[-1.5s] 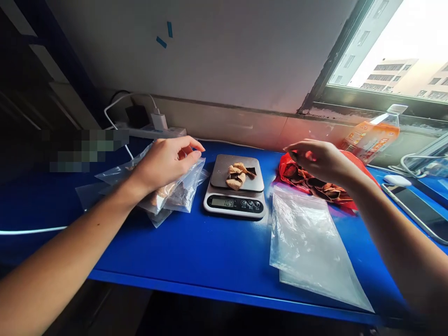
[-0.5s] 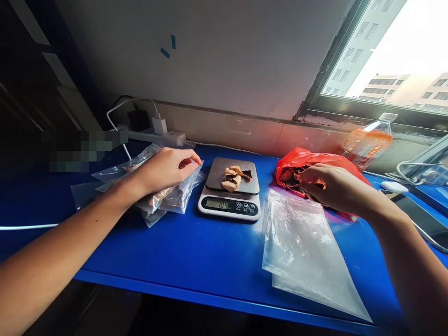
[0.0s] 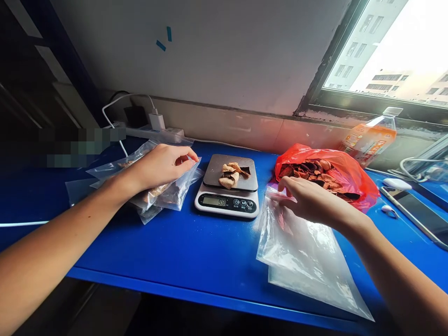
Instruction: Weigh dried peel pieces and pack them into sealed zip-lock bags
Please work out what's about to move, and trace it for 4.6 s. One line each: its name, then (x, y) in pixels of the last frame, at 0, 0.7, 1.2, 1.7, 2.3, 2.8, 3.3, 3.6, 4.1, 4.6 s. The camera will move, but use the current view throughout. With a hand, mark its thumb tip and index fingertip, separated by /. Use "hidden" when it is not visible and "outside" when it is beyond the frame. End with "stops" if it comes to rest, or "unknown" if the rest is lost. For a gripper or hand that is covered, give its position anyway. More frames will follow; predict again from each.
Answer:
small dried peel piece: hidden hidden hidden hidden (265, 153) (242, 168) (245, 170) stops
left hand: (195, 163)/(197, 162) (196, 164)/(197, 164) (197, 164)/(198, 164) (197, 165)/(199, 164) (195, 164)/(198, 164) (194, 165)/(199, 167) (189, 150)/(194, 149) (188, 147)/(194, 148) (193, 151)/(197, 153) (200, 162)/(206, 163)
right hand: (276, 196)/(285, 199) (317, 174)/(311, 174) unknown

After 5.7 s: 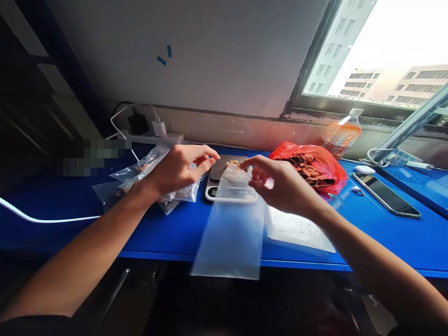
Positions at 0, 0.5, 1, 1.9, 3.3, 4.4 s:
bunch of pale dried peel pieces: (234, 165) (234, 165) (234, 165) (234, 165) (246, 136) (221, 153)
clear zip-lock bag: (231, 227) (196, 224) (204, 226) (206, 212) (190, 179) hidden
left hand: (213, 162)/(219, 161) (228, 189)/(233, 187) (229, 190)/(236, 196) (240, 237)/(254, 174) (229, 181)/(211, 129) unknown
right hand: (255, 184)/(242, 172) (234, 194)/(247, 172) (242, 198)/(244, 182) (228, 227)/(228, 175) (234, 139)/(239, 135) (217, 150)/(218, 148)

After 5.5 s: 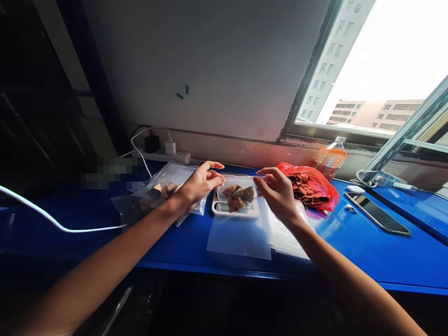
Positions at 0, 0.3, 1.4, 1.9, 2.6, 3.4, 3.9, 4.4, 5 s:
bunch of pale dried peel pieces: (239, 197) (240, 198) (228, 198) (228, 197) (227, 194) (185, 176) hidden hidden hidden
clear zip-lock bag: (239, 217) (241, 216) (216, 213) (219, 209) (222, 207) (196, 188) stops
left hand: (227, 179)/(223, 169) (224, 182)/(223, 170) (221, 172)/(222, 175) (220, 170)/(220, 176) (218, 168)/(217, 172) (181, 142)/(180, 133) (201, 175)/(198, 172) stops
right hand: (255, 179)/(258, 177) (258, 179)/(260, 174) (230, 179)/(222, 161) (243, 186)/(243, 169) (255, 190)/(260, 177) unknown

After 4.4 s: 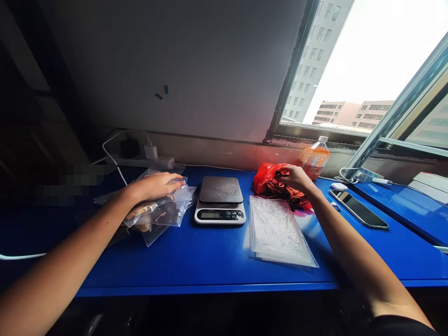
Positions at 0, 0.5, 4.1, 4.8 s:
bunch of dark dried peel pieces: hidden (232, 184) (219, 191) (219, 191)

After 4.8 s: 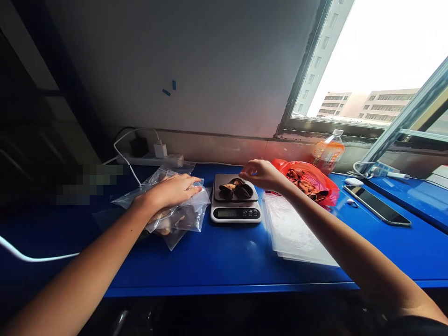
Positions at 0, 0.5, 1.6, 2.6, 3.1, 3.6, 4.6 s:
left hand: (201, 187)/(201, 180) (201, 187)/(201, 180) (214, 194)/(216, 182) (204, 191)/(205, 180) (205, 192)/(205, 186) stops
right hand: (238, 177)/(242, 178) (248, 183)/(241, 182) (295, 169)/(298, 172) (291, 176)/(291, 174) (292, 170)/(300, 180) (294, 172)/(291, 172) (293, 191)/(292, 194)

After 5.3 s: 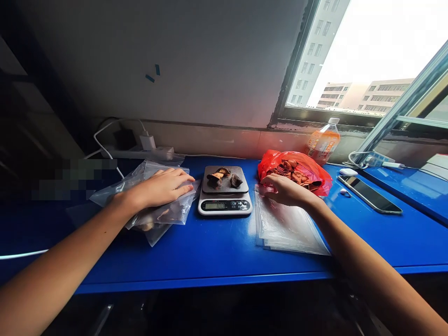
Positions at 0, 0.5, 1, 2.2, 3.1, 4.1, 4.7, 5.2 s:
clear zip-lock bag: (287, 220) (288, 221) (277, 266) (223, 265) (197, 231) (174, 192) (168, 196) hidden
bunch of dark dried peel pieces: (223, 178) (223, 178) (223, 178) (223, 178) (223, 178) (221, 158) (195, 162) hidden
left hand: (192, 186)/(194, 182) (190, 178)/(191, 168) (221, 210)/(233, 198) (218, 214)/(225, 222) (234, 264)/(239, 192) (211, 200)/(191, 145) (209, 187)/(180, 140) unknown
right hand: (265, 192)/(265, 194) (262, 189)/(267, 193) (244, 204)/(245, 209) (240, 213)/(233, 220) (229, 245)/(223, 200) (210, 165)/(217, 162) (189, 155)/(193, 166) (194, 132)/(191, 141)

